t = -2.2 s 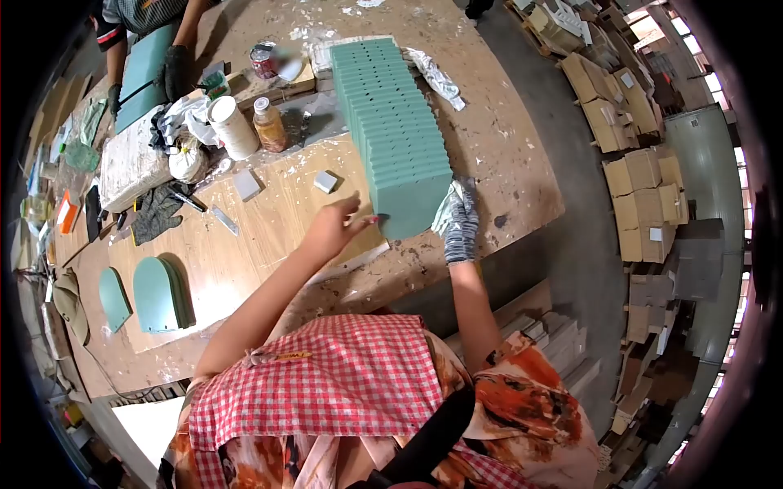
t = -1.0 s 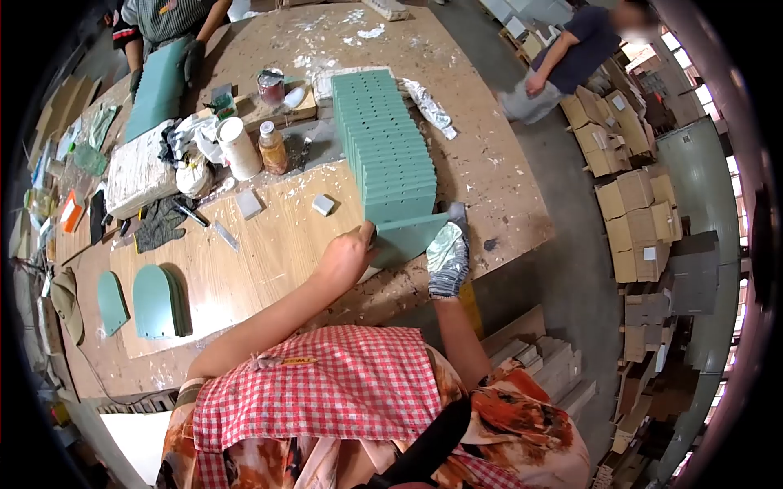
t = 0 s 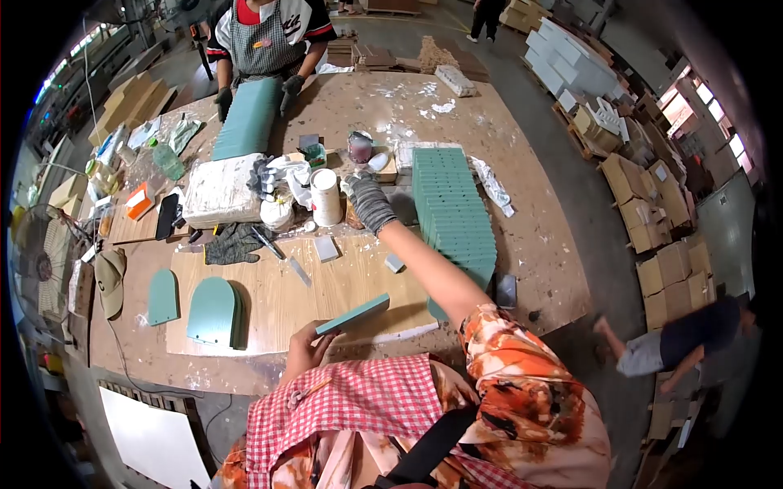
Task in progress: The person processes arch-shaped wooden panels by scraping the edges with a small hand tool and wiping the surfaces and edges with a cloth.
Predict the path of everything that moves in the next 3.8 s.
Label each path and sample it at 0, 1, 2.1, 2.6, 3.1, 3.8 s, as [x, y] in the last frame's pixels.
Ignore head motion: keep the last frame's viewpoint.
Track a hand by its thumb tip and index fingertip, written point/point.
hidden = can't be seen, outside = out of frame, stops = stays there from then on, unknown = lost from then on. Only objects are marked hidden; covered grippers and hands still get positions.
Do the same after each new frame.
green arch-shaped wooden panel: [355, 315] [354, 312] [336, 305] [336, 296] [323, 301] [341, 286]
white wiping cloth: [355, 183] [415, 238] [420, 189] [367, 187] [332, 267] [317, 301]
plastic bottle of amber liquid: [354, 213] [420, 201] [376, 206] [357, 208] stops
left hand: [332, 336]/[333, 327] [330, 336]/[333, 325] [319, 334]/[318, 321] [323, 328]/[321, 315] [322, 327]/[316, 326] [322, 330]/[320, 323]
right hand: [346, 186]/[346, 182] [406, 237]/[406, 226] [412, 185]/[415, 177] [365, 194]/[365, 186] [330, 290]/[320, 280] [323, 325]/[306, 307]

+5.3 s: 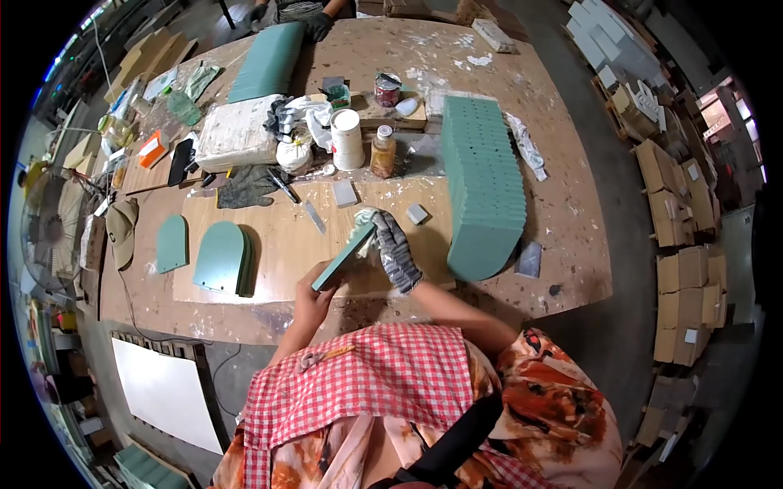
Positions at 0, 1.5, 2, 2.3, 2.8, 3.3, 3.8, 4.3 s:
green arch-shaped wooden panel: [345, 256] [363, 244] [372, 249] [330, 274] [340, 267] [337, 273] [368, 237] [343, 267]
white wiping cloth: [365, 229] [323, 256] [336, 262] [337, 254] [351, 258] [340, 260] [333, 253] [366, 233]
right hand: [377, 217]/[365, 212] [327, 279]/[309, 260] [352, 283]/[332, 279] [352, 274]/[337, 264] [347, 249]/[350, 242] [346, 257]/[341, 245] [331, 271]/[325, 258] [371, 228]/[367, 226]

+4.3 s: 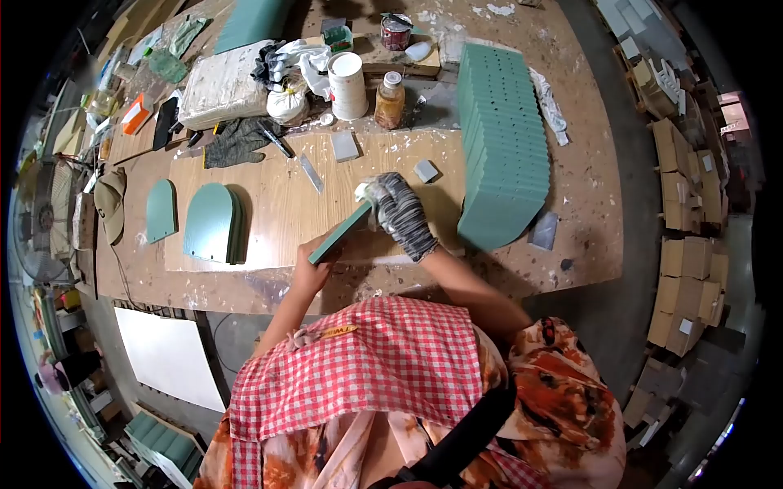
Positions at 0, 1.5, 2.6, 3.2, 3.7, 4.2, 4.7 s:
green arch-shaped wooden panel: [341, 232] [267, 199] [329, 248] [331, 191] [315, 183] [327, 192] [329, 217]
white wiping cloth: [368, 196] [360, 242] [319, 193] [342, 203] [344, 255] [342, 207] [341, 185]
left hand: [334, 252]/[339, 232] [221, 197]/[242, 180] [321, 210]/[348, 228] [307, 208]/[334, 203] [285, 208]/[297, 196] [320, 248]/[319, 226] [323, 262]/[324, 238]
right hand: [374, 190]/[369, 187] [369, 239]/[358, 221] [343, 217]/[326, 189] [347, 244]/[322, 235] [364, 268]/[349, 256] [344, 230]/[328, 208] [327, 225]/[308, 196]

